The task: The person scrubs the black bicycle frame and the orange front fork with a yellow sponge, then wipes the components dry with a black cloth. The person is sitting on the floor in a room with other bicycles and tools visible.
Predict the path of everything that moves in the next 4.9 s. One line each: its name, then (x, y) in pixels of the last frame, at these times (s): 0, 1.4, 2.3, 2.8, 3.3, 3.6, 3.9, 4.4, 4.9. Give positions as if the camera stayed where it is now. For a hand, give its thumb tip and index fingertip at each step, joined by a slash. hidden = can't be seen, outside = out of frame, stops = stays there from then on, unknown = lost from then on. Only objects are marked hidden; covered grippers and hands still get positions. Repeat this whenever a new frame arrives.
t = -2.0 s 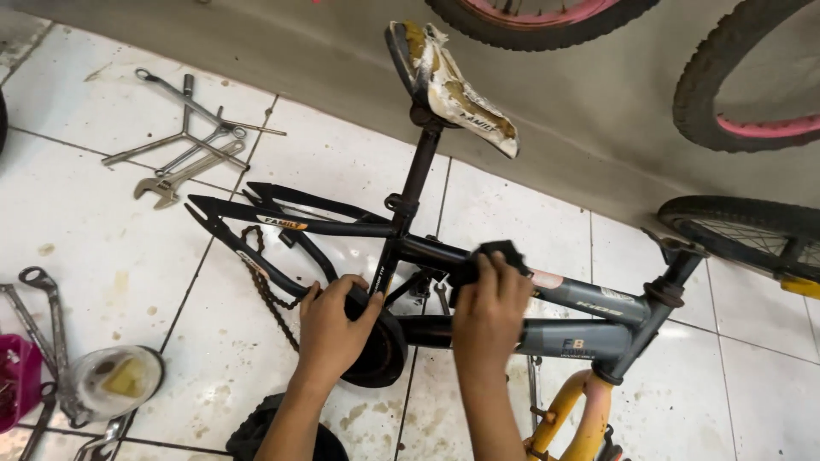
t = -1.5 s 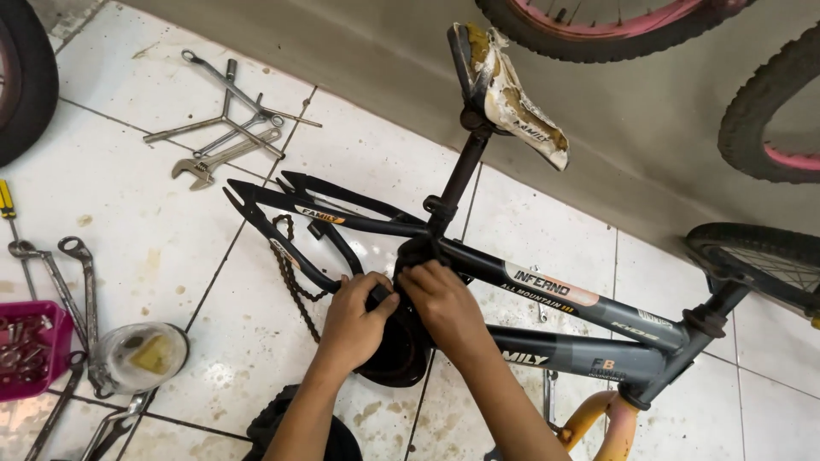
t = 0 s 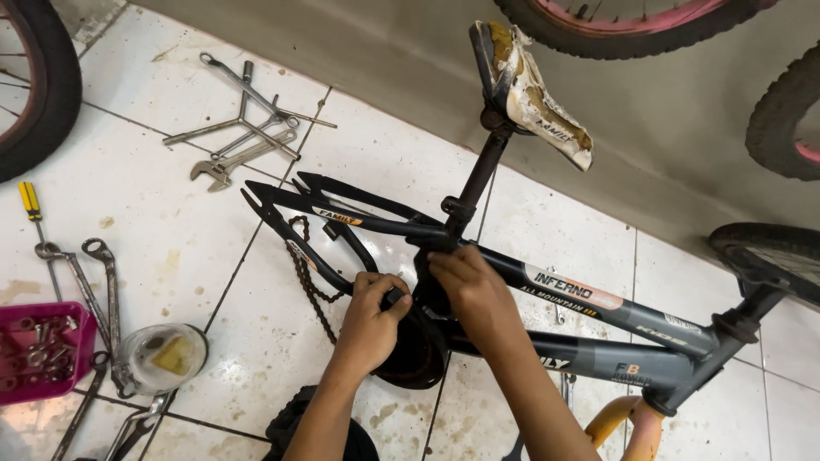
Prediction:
black cloth: (433, 269) (448, 233) (468, 237) (470, 247) (523, 260) (487, 260) (559, 278) (571, 291) (501, 257)
left hand: (407, 298)/(410, 299) (409, 295)/(412, 296) (409, 289)/(411, 291) (407, 285)/(408, 291) (408, 287)/(413, 293) (411, 288)/(414, 294) (409, 281)/(413, 290) (408, 285)/(406, 285) (408, 284)/(407, 278)
right hand: (438, 274)/(429, 270) (467, 241)/(463, 230) (463, 254)/(461, 237) (465, 259)/(467, 236) (510, 273)/(509, 245) (508, 279)/(500, 250) (545, 297)/(548, 268) (591, 313)/(587, 281) (501, 290)/(504, 246)

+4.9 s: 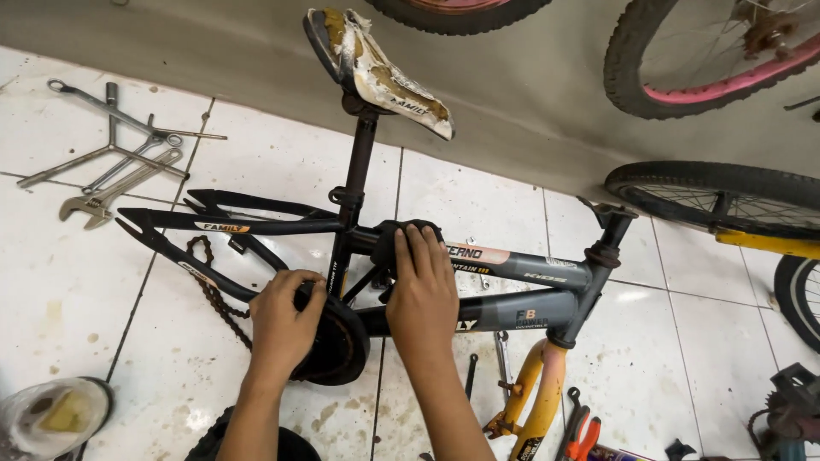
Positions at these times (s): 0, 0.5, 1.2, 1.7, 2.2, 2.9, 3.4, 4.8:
black cloth: (402, 243) (491, 253) (472, 249) (482, 255) (552, 272) (538, 267) (476, 256) (343, 268)
left hand: (320, 288)/(320, 282) (361, 303)/(369, 292) (419, 338)/(421, 298) (423, 339)/(420, 297) (425, 337)/(418, 296) (431, 333)/(422, 292) (429, 333)/(429, 308) (307, 287)/(323, 305)
right hand: (409, 275)/(402, 232) (476, 275)/(484, 240) (444, 282)/(448, 239) (461, 290)/(474, 250) (527, 324)/(540, 287) (551, 290)/(555, 251) (416, 272)/(432, 226) (363, 284)/(347, 261)

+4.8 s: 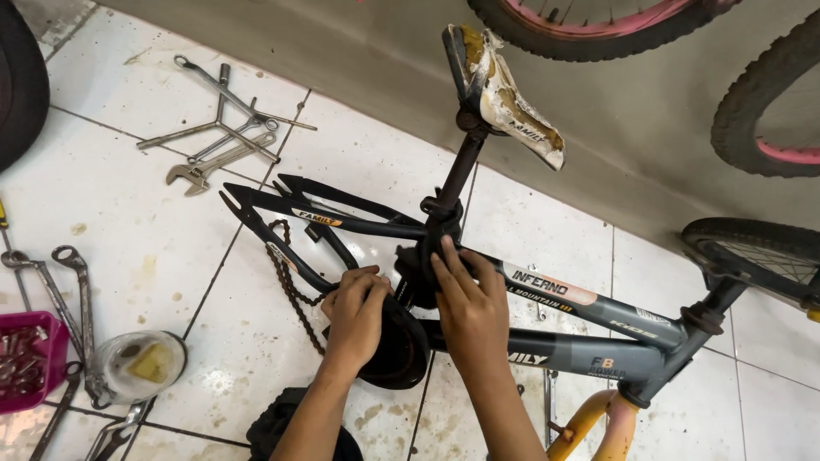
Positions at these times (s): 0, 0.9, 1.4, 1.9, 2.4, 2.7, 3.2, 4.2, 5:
black cloth: (425, 260) (406, 303) (418, 302) (500, 298) (508, 429) outside outside outside outside
black bicycle frame with orange fork: (477, 282) (477, 282) (477, 282) (477, 282) (477, 282) (477, 282) (477, 282) (477, 282) (547, 298)
left hand: (390, 272)/(399, 292) (390, 272)/(394, 293) (391, 275)/(395, 297) (409, 306)/(415, 284) outside/(525, 437) outside outside outside outside
right hand: (441, 280)/(431, 254) (409, 306)/(401, 307) (442, 312)/(422, 307) (517, 360)/(516, 325) outside/(496, 441) outside outside unknown

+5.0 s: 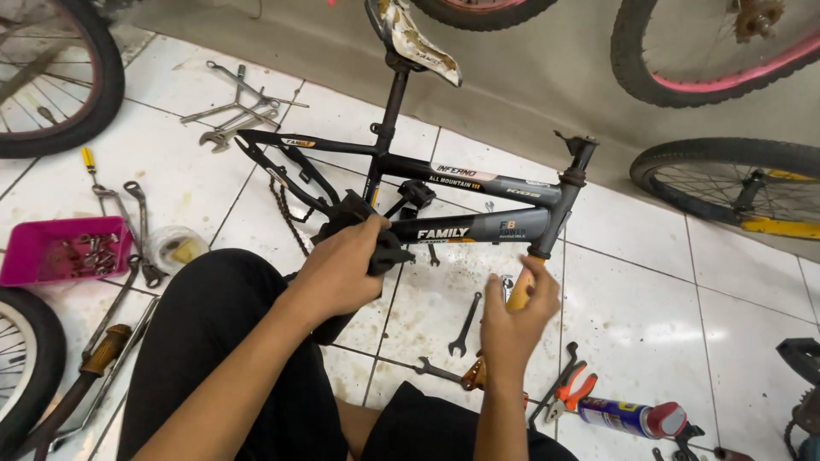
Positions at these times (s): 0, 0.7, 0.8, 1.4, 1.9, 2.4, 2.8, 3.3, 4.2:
black cloth: (374, 256) (389, 244) (394, 236) (400, 223) (315, 195) (337, 190) (329, 180) (226, 143) (134, 157)
black bicycle frame with orange fork: (413, 187) (412, 184) (412, 181) (428, 193) (432, 199) (442, 196) (434, 182) stops
clear plastic tub with yellow sponge: (179, 251) (179, 251) (179, 251) (179, 251) (179, 251) (179, 251) (179, 251) (179, 251) (220, 222)
left hand: (367, 273)/(384, 227) (398, 236)/(418, 194) (398, 234)/(420, 188) (393, 221)/(419, 206) (321, 180)/(331, 169) (334, 185)/(343, 176) (320, 184)/(340, 154) (222, 146)/(235, 131) (146, 145)/(139, 148)
right hand: (491, 279)/(517, 259) (517, 250)/(521, 255) (521, 240)/(524, 247) (528, 235)/(555, 229) (446, 218)/(485, 232) (453, 212)/(485, 222) (430, 213)/(469, 199) (258, 182)/(248, 180) (210, 196)/(222, 195)

